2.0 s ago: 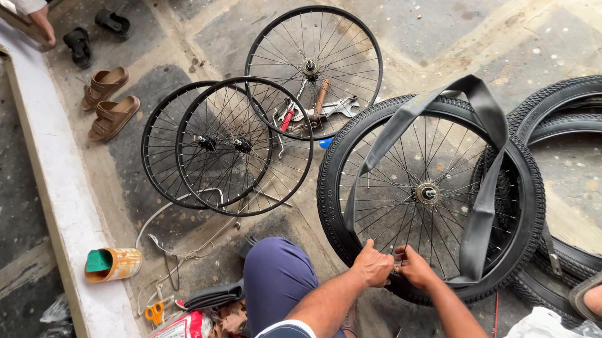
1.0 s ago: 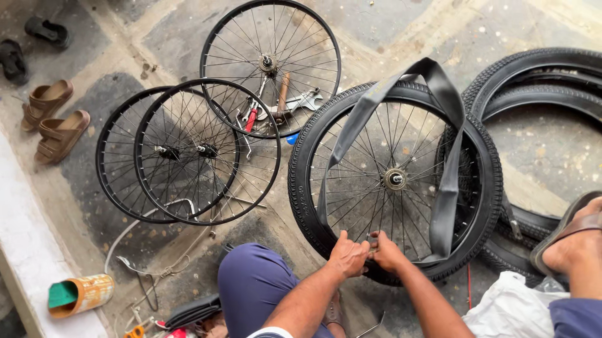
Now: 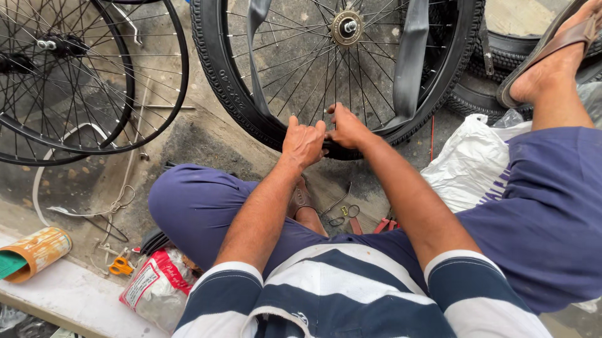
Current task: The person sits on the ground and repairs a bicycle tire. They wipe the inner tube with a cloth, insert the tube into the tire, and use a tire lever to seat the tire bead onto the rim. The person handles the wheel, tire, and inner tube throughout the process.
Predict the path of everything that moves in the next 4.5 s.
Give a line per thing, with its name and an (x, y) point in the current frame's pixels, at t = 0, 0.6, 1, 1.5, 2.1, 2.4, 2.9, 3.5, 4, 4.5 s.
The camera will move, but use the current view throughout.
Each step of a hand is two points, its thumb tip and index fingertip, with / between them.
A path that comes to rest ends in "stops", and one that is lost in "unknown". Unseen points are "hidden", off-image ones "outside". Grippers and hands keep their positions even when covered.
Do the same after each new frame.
spoked bicycle wheel with black tire: (347, 28) (331, 34) (336, 35) (334, 25) (336, 26) (337, 27) (340, 26) (343, 26) stops
gray rubber inner tube: (413, 47) (403, 68) (402, 59) (392, 51) (387, 59) (386, 58) (390, 60) (392, 62) (391, 65) (396, 66)
left hand: (325, 151)/(316, 134) (328, 147)/(313, 120) (289, 114)/(247, 125) (284, 122)/(234, 128) (285, 122)/(233, 126) (284, 121)/(233, 126) (285, 121)/(235, 125) stops
right hand: (327, 135)/(329, 111) (431, 114)/(432, 115) (370, 183)/(368, 179) (319, 119)/(313, 118) (316, 124)/(307, 125) (315, 126)/(312, 126) (311, 127)/(318, 124) stops

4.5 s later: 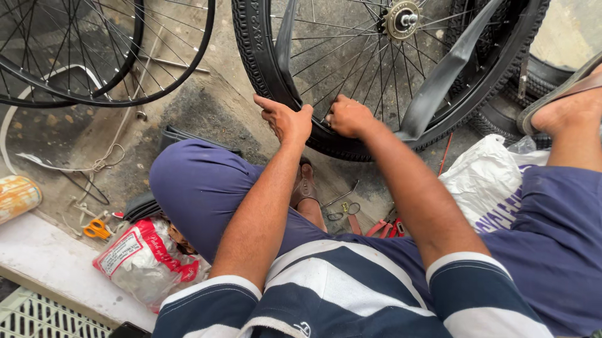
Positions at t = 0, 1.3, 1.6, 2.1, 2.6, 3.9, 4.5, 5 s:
spoked bicycle wheel with black tire: (403, 20) (411, 21) (398, 23) (399, 25) (396, 24) (398, 34) (401, 33) (391, 32)
gray rubber inner tube: (441, 80) (457, 83) (458, 62) (440, 82) (443, 75) (441, 88) (444, 88) (452, 75)
left hand: (307, 106)/(250, 94) (308, 99)/(249, 87) (304, 106)/(246, 96) (304, 106)/(245, 96) (303, 103)/(245, 96) (303, 108)/(247, 97) (305, 107)/(247, 96) (318, 114)/(302, 99)
right hand: (327, 117)/(335, 114) (436, 155)/(441, 155) (410, 109)/(403, 100) (335, 121)/(325, 118) (330, 117)/(332, 115) (323, 124)/(332, 118) (326, 123)/(335, 119) (403, 114)/(388, 98)

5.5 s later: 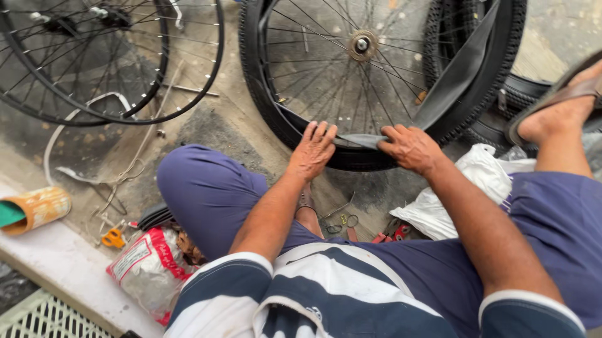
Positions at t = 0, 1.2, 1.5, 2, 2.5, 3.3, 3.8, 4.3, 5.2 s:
spoked bicycle wheel with black tire: (362, 45) (378, 55) (380, 61) (392, 63) (379, 60) (395, 68) (375, 51) (404, 62) (378, 64)
gray rubber inner tube: (453, 83) (479, 129) (470, 145) (470, 117) (481, 110) (322, 58) (271, 67) (338, 54) (373, 135)
left hand: (327, 151)/(329, 143) (327, 152)/(326, 151) (308, 134)/(306, 133) (318, 146)/(315, 148) (293, 123)/(289, 121) (311, 158)/(316, 127) (301, 142)/(302, 140) (315, 96)/(323, 91) (333, 158)/(339, 146)
right hand: (391, 148)/(381, 142) (357, 182)/(365, 163) (361, 168)/(352, 149) (344, 180)/(353, 163) (377, 169)/(380, 167) (350, 170)/(357, 148) (329, 149)/(331, 147) (389, 171)/(391, 174) (397, 148)/(395, 136)

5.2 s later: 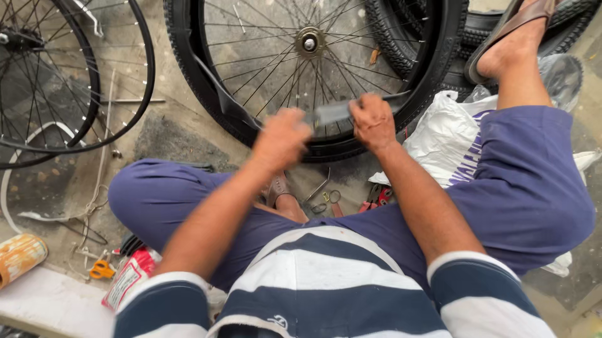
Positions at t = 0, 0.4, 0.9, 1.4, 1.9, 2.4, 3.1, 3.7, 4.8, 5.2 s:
spoked bicycle wheel with black tire: (309, 42) (311, 46) (319, 46) (311, 57) (303, 61) (304, 64) (323, 59) (331, 50) (343, 51) (344, 49)
gray rubber inner tube: (329, 114) (233, 101) (225, 102) (227, 113) hidden hidden hidden hidden hidden hidden
left hand: (297, 149)/(299, 136) (317, 158)/(316, 153) (284, 150)/(289, 141) (279, 154)/(276, 156) (244, 144)/(240, 148) (266, 157)/(263, 160) (245, 123)/(218, 120) (235, 109)/(228, 104) (226, 91)/(228, 94) (218, 54)/(210, 67)
right hand: (358, 119)/(352, 108) (350, 151)/(350, 142) (385, 133)/(391, 125) (315, 183)/(306, 155) (320, 179)/(317, 159) (353, 164)/(361, 150) (323, 168)/(308, 161) (290, 160)/(290, 150) (286, 158)/(286, 142) (293, 153)/(293, 139)

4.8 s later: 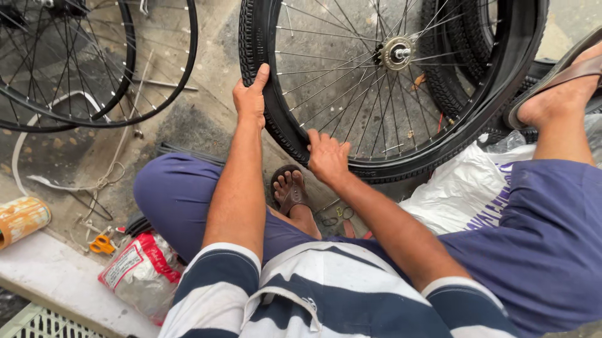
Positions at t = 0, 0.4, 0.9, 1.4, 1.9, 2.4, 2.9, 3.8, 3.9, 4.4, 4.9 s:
spoked bicycle wheel with black tire: (397, 54) (400, 53) (388, 52) (389, 47) (402, 67) (401, 45) (399, 52) (412, 62) (412, 61) (408, 53) (406, 54)
left hand: (264, 65)/(263, 68) (268, 23)/(253, 34) (270, 86)/(246, 99) (278, 107)/(257, 112) (284, 109)/(277, 99) (285, 94)/(265, 90) (294, 110)/(266, 96) (277, 82)/(277, 82) (283, 78)/(273, 82) (310, 116)/(280, 113) (298, 113)/(283, 104)
right hand: (308, 149)/(311, 133) (317, 146)/(318, 130) (302, 154)/(313, 133) (318, 156)/(311, 141) (300, 150)/(307, 134) (303, 147)/(312, 125) (302, 136)/(297, 126) (300, 129)/(307, 112) (299, 124)/(307, 107) (317, 158)/(319, 136) (310, 143)/(315, 133)

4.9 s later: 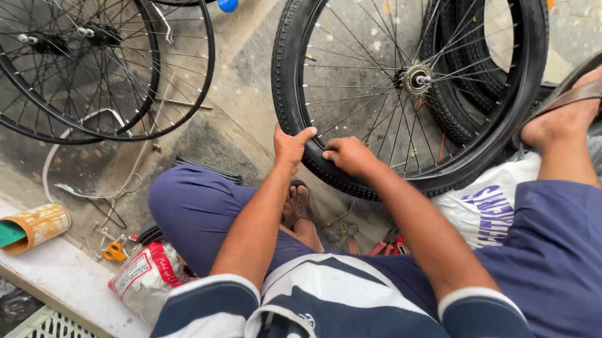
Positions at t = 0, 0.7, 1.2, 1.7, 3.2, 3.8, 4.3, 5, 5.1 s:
spoked bicycle wheel with black tire: (418, 79) (426, 84) (422, 76) (431, 76) (406, 76) (413, 60) (417, 67) (425, 70) (421, 72)
left hand: (313, 130)/(299, 121) (306, 98)/(287, 100) (324, 130)/(302, 119) (315, 122)/(305, 107) (296, 105)/(275, 92) (310, 114)/(278, 109) (310, 121)/(298, 110) (311, 106)/(297, 98) (310, 102)/(298, 95)
right hand: (323, 159)/(328, 150) (322, 156)/(332, 140) (341, 164)/(337, 157) (327, 151)/(327, 143) (319, 164)/(314, 150) (331, 163)/(335, 150) (315, 136)/(318, 142) (317, 130)/(321, 137) (318, 130)/(328, 128)

